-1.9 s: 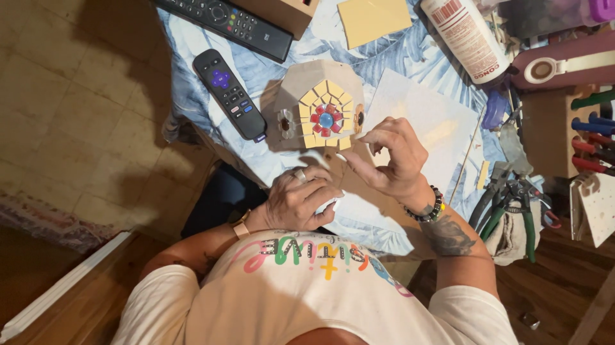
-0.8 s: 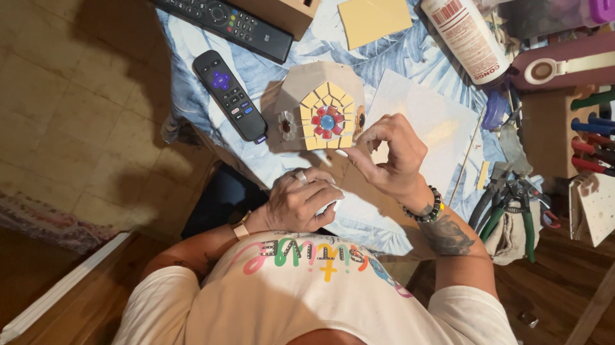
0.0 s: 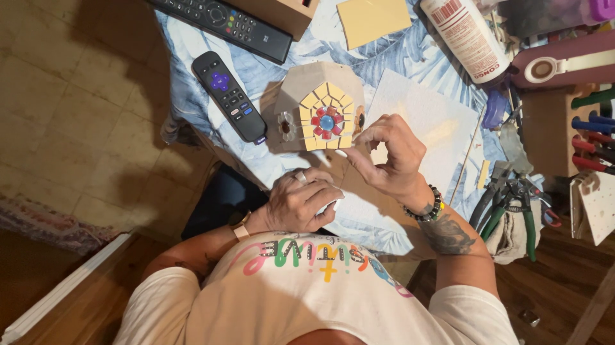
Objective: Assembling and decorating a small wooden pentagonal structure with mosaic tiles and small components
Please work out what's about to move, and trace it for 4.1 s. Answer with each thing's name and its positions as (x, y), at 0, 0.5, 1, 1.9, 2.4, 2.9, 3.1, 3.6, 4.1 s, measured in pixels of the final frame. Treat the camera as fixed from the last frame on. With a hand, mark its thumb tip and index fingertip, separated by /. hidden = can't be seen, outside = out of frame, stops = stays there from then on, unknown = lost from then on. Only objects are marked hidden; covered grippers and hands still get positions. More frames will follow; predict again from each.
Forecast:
right hand: (343, 146)/(360, 142) (342, 146)/(360, 142) (343, 145)/(360, 141) (366, 160)/(391, 148) (333, 157)/(351, 169) (335, 151)/(352, 167) stops

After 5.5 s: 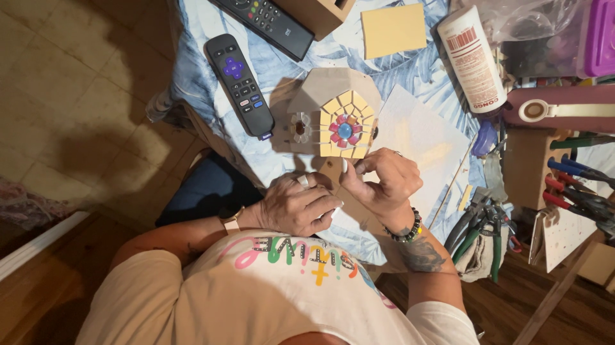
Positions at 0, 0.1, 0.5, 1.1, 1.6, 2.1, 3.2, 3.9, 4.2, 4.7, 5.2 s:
long wooden skewer: (452, 183) (452, 183) (452, 183) (452, 183) (456, 187) (515, 271) (412, 248) (410, 247) (410, 248) (419, 254) (434, 269)
left hand: (333, 209)/(335, 205) (334, 208)/(335, 205) (337, 212)/(341, 205) (343, 217)/(350, 212) (345, 251)/(350, 242) (329, 195)/(304, 160) (335, 160)/(310, 119) (334, 161)/(308, 120) (334, 160)/(309, 120) (339, 161)/(313, 120) (350, 164)/(320, 119)
right hand: (345, 159)/(361, 177) (348, 161)/(363, 178) (404, 184)/(406, 197) (452, 238)/(457, 241) (450, 217)/(456, 221) (531, 282)/(522, 270) (401, 249)/(375, 221) (399, 250)/(373, 221) (397, 248)/(372, 220) (410, 256)/(382, 228) (414, 253)/(383, 228)

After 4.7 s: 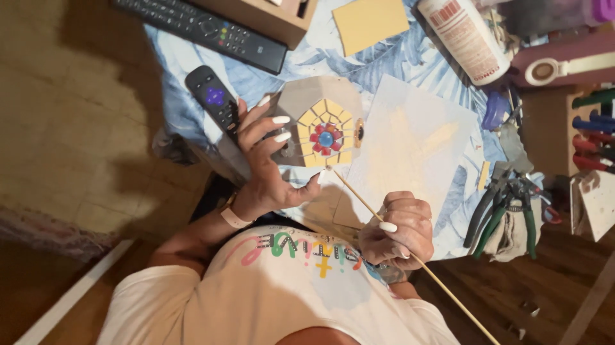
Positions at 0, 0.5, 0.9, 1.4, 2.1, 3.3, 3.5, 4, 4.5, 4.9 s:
long wooden skewer: (415, 257) (436, 270) (418, 261) (424, 267) (442, 260) (418, 266) (419, 271) (419, 273) (414, 279) (412, 280)
left hand: (323, 174)/(287, 142) (334, 176)/(293, 140) (323, 172)/(287, 140) (317, 192)/(283, 146) (319, 187)/(287, 150) (321, 171)/(289, 138) (321, 170)/(285, 137) (329, 171)/(289, 135) stops
right hand: (404, 262)/(379, 233) (410, 256)/(381, 232) (392, 249)/(373, 220) (399, 252)/(385, 222) (424, 246)/(408, 218) (386, 240)/(368, 213) (383, 243)/(364, 214) (385, 249)/(368, 220) (379, 256)/(363, 227) (376, 256)/(361, 226)

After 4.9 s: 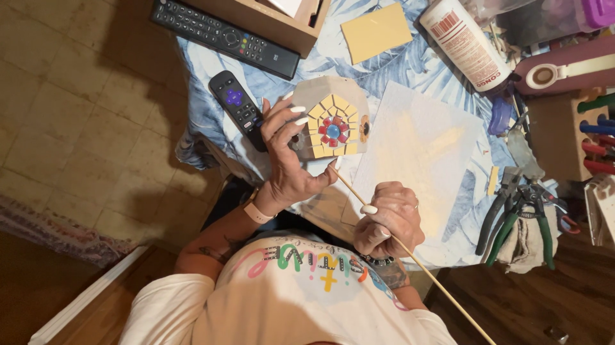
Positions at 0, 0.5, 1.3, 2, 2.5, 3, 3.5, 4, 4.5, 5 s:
long wooden skewer: (415, 259) (415, 259) (417, 257) (410, 247) (409, 246) (408, 245) stops
left hand: (339, 160)/(303, 125) (340, 163)/(304, 123) (338, 161)/(303, 124) (336, 160)/(303, 124) (335, 160)/(302, 124) (335, 160)/(302, 124) (335, 162)/(303, 126) (331, 166)/(301, 127) (326, 165)/(300, 125) (325, 164)/(300, 126)
right hand: (380, 236)/(367, 212) (381, 236)/(367, 212) (382, 235)/(368, 210) (381, 224)/(370, 201) (381, 221)/(369, 200) (380, 222)/(369, 199) (380, 221)/(369, 199) (381, 222)/(369, 199) (373, 220)/(363, 197) (376, 218)/(364, 197)

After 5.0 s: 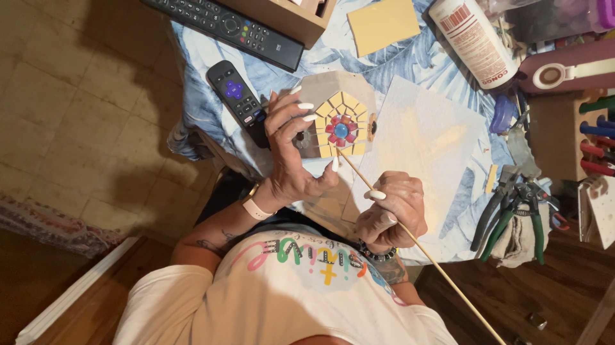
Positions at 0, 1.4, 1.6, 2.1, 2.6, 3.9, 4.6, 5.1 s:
faceted pot with yellow mosaic and red flower: (333, 115) (326, 118) (326, 119) (325, 121) (328, 120) (334, 149) (335, 132) (333, 108)
long wooden skewer: (419, 244) (415, 253) (414, 252) (406, 250) (403, 247) (484, 338) (501, 293) (503, 204)
left hand: (334, 161)/(310, 121) (310, 187)/(294, 146) (307, 194)/(298, 161) (300, 202)/(299, 162) (299, 201)/(305, 161) (340, 207)/(312, 167) (322, 219)/(292, 138) (303, 198)/(288, 122)
right hand: (389, 220)/(375, 196) (392, 240)/(375, 212) (389, 239)/(374, 212) (382, 239)/(369, 214) (377, 237)/(364, 212) (446, 316)/(424, 279) (457, 260)/(434, 228) (469, 187)/(442, 171)

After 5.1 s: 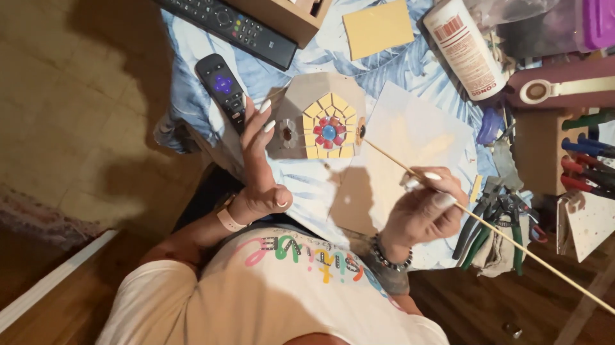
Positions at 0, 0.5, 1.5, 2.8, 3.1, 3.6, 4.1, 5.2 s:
long wooden skewer: (482, 221) (485, 168) (463, 139) (462, 137) (462, 136) (462, 136) (466, 140) (463, 134)
left hand: (286, 205)/(275, 127) (279, 190)/(270, 126) (282, 187)/(272, 119) (278, 183)/(274, 120) stops
right hand: (450, 203)/(425, 185) (476, 167)/(467, 158) (442, 139)/(421, 140) (436, 136)/(418, 138) (438, 135)/(417, 136) (438, 134)/(418, 136) (444, 138)/(423, 138) (435, 131)/(415, 131)

